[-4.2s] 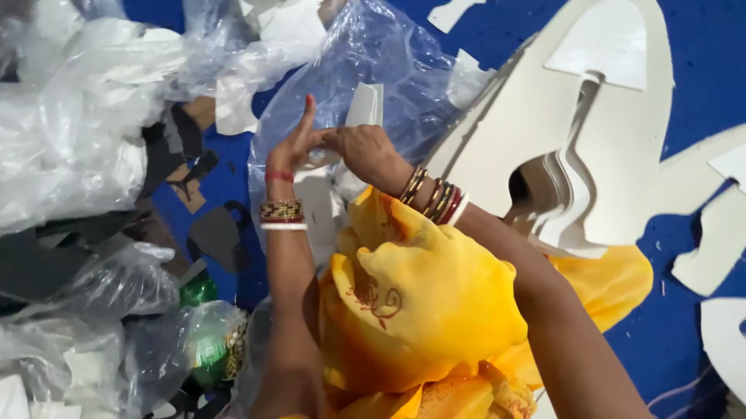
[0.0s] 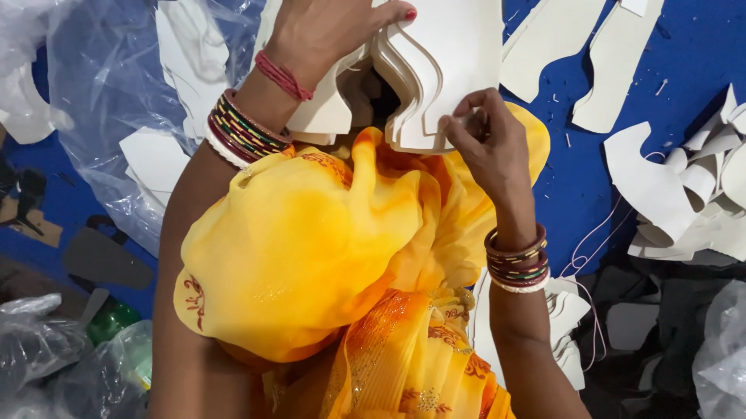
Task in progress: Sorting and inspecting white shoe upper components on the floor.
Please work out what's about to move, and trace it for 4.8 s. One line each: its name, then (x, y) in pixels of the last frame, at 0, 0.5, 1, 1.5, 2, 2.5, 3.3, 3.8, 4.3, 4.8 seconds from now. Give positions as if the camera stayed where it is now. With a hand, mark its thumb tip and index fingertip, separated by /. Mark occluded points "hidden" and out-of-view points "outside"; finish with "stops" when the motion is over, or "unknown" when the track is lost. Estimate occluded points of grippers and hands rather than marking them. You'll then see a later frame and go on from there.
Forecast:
thick stack of cream shoe uppers: (390, 64) (390, 64) (390, 64) (409, 54) (414, 55) (396, 58) outside stops
white curved lining piece: (455, 58) (430, 40) (462, 8) (486, 28) (489, 31) (464, 38) (506, 13) stops
white curved lining piece: hidden hidden hidden hidden hidden hidden (110, 59) (110, 59) (110, 59) (123, 66)
right hand: (448, 121)/(461, 115) (384, 76)/(416, 9) (571, 5)/outside (504, 55)/(470, 45) (552, 49)/(509, 29) (528, 73)/(518, 32) outside (154, 130)/(139, 111) (219, 117)/(195, 95) (231, 117)/(195, 78)

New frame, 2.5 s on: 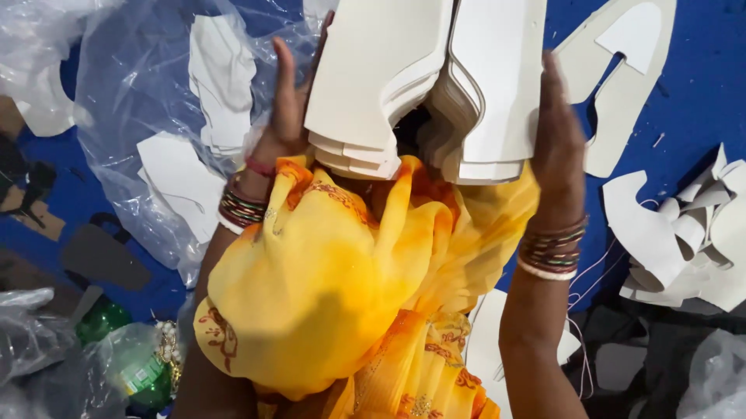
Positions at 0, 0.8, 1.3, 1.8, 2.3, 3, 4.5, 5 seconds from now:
thick stack of cream shoe uppers: (429, 79) (443, 65) stops
white curved lining piece: (499, 68) (541, 49) (541, 49) (541, 49) (541, 49) (541, 49) (541, 49) hidden
white curved lining piece: hidden (169, 45) (169, 45) (169, 45) (178, 53) (182, 54) hidden outside
left hand: (278, 42)/(382, 64) (264, 78)/(251, 53) (255, 99)/(225, 72) (227, 106)/(213, 81) (241, 122)/(214, 96) (226, 111)/(212, 101) (257, 113)/(191, 68) outside
right hand: (554, 105)/(544, 69) (537, 2)/outside (208, 115)/(194, 95) (246, 115)/(227, 91) (256, 116)/(229, 76) (240, 120)/(234, 93) outside outside

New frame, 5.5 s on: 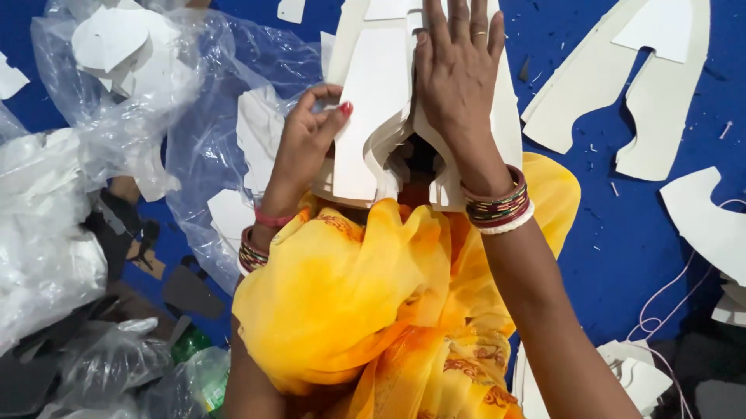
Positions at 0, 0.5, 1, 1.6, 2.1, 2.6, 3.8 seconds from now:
white curved lining piece: (375, 102) (371, 80) (374, 95) (376, 97) (368, 103) (356, 105) (373, 99)
left hand: (349, 115)/(345, 89) (352, 94)/(341, 58) (355, 109)/(348, 75) (355, 112)/(348, 77) (358, 112)/(347, 69) (341, 152)/(343, 135) (399, 163)/(343, 87)
right hand: (425, 38)/outside (428, 40)/outside (426, 44)/outside (431, 45)/outside (394, 68)/(386, 20) (386, 72)/(378, 57) unknown

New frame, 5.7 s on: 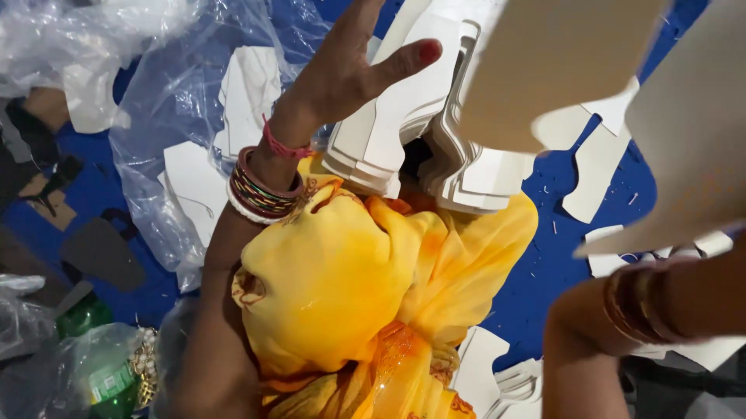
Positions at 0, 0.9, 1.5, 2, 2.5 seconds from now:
white curved lining piece: hidden (249, 96) (250, 81) (211, 77) hidden
left hand: (421, 59)/outside (234, 123)/(228, 114) (222, 141)/(220, 117) (246, 133)/(228, 115) (242, 118)/(214, 99)

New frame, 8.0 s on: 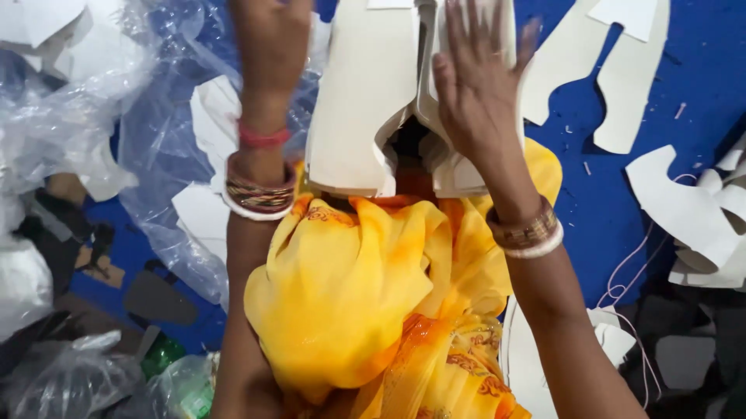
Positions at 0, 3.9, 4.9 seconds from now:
cream U-shaped shoe upper with white toe patch: (606, 58) (606, 58) (692, 16)
left hand: outside/(267, 5) (410, 134)/(373, 43) (306, 200)/(282, 129)
right hand: (442, 58)/(456, 4) (384, 29)/outside (725, 25)/outside

